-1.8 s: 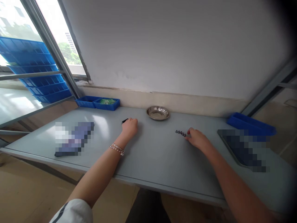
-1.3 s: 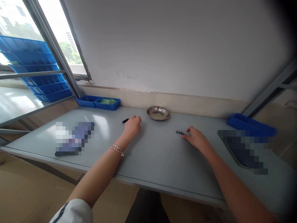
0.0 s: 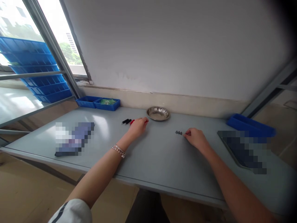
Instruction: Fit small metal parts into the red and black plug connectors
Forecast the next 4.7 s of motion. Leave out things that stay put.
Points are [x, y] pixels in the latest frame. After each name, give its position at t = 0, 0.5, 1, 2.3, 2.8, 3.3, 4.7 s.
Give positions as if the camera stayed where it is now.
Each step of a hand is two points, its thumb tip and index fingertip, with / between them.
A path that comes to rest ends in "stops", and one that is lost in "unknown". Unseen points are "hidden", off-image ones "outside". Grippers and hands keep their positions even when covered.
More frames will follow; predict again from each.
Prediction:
red plug connector: [147, 121] [160, 134] stops
small metal part: [185, 134] [167, 136] stops
left hand: [146, 123]/[148, 122] [162, 137]/[163, 132] [165, 138]/[166, 134] stops
right hand: [185, 134]/[185, 136] [167, 137]/[167, 136] [166, 136]/[166, 136] [167, 136]/[167, 136] [166, 137]/[167, 136] [167, 137]/[167, 136] [167, 136]/[168, 138]

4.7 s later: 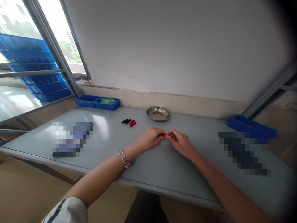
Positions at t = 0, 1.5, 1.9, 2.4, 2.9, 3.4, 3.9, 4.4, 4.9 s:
red plug connector: [162, 135] [163, 135] [158, 127] [124, 113] hidden hidden hidden hidden [123, 121]
red plug connector: [132, 122] [132, 122] [132, 122] [132, 122] [132, 122] [132, 122] [132, 122] [133, 122] [158, 132]
small metal part: [167, 136] [167, 136] [162, 127] [127, 113] hidden hidden hidden hidden hidden
small metal part: hidden hidden hidden [181, 134] [181, 134] [182, 134] [181, 133] [181, 132] [168, 135]
left hand: [165, 138]/[166, 137] [166, 137]/[167, 135] [159, 128]/[160, 126] [125, 114]/[125, 114] [125, 119]/[125, 120] [126, 119]/[124, 120] [132, 120]/[131, 119] [135, 125]/[133, 124] [160, 134]/[159, 133]
right hand: [167, 137]/[168, 139] [167, 137]/[167, 140] [176, 129]/[177, 129] [181, 134]/[186, 132] [181, 134]/[183, 134] [182, 135]/[183, 135] [181, 134]/[182, 134] [181, 132]/[182, 133] [169, 137]/[169, 135]

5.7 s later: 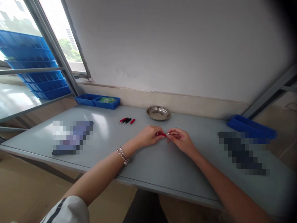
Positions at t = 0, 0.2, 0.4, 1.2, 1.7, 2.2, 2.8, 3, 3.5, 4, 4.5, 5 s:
right hand: [168, 135]/[168, 134] [168, 136]/[168, 134] [168, 137]/[168, 135] [168, 136]/[167, 138] [167, 137]/[166, 135] [168, 137]/[165, 137] [168, 137]/[166, 138] [167, 137]/[166, 137] [167, 135]/[168, 140] [167, 136]/[169, 141] [168, 137]/[167, 137] [167, 137]/[167, 139]

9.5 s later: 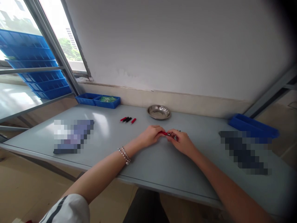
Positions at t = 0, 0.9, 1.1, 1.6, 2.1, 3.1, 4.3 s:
red plug connector: [164, 133] [164, 133] [164, 133] [164, 133] [164, 132] [160, 126] [119, 113]
small metal part: [168, 134] [168, 135] [168, 134] [168, 135] [169, 133] [165, 126] [121, 112]
left hand: [165, 135]/[165, 135] [165, 136]/[166, 135] [165, 135]/[165, 135] [165, 135]/[166, 134] [165, 135]/[166, 134] [162, 128]/[163, 126] [118, 115]/[118, 114]
right hand: [168, 136]/[166, 137] [167, 137]/[168, 135] [168, 135]/[168, 137] [167, 137]/[168, 134] [167, 136]/[166, 134] [172, 132]/[172, 129] [183, 131]/[185, 130]

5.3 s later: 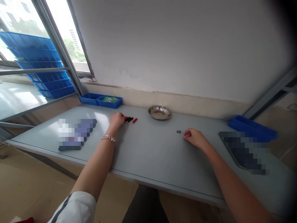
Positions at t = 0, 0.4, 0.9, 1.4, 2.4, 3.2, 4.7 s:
red plug connector: [135, 120] [135, 120] hidden hidden [136, 120] [165, 132] [165, 133]
small metal part: [184, 135] [184, 136] [184, 135] [184, 137] [185, 139] [170, 133] [170, 134]
left hand: [127, 117]/[124, 117] [127, 118]/[125, 118] [144, 125]/[142, 122] [137, 123]/[137, 122] [134, 121]/[133, 120] [161, 133]/[164, 133] [165, 135]/[164, 134]
right hand: [184, 137]/[184, 136] [186, 137]/[184, 138] [189, 138]/[183, 137] [186, 138]/[183, 138] [187, 140]/[186, 142] [169, 135]/[169, 135] [170, 134]/[169, 134]

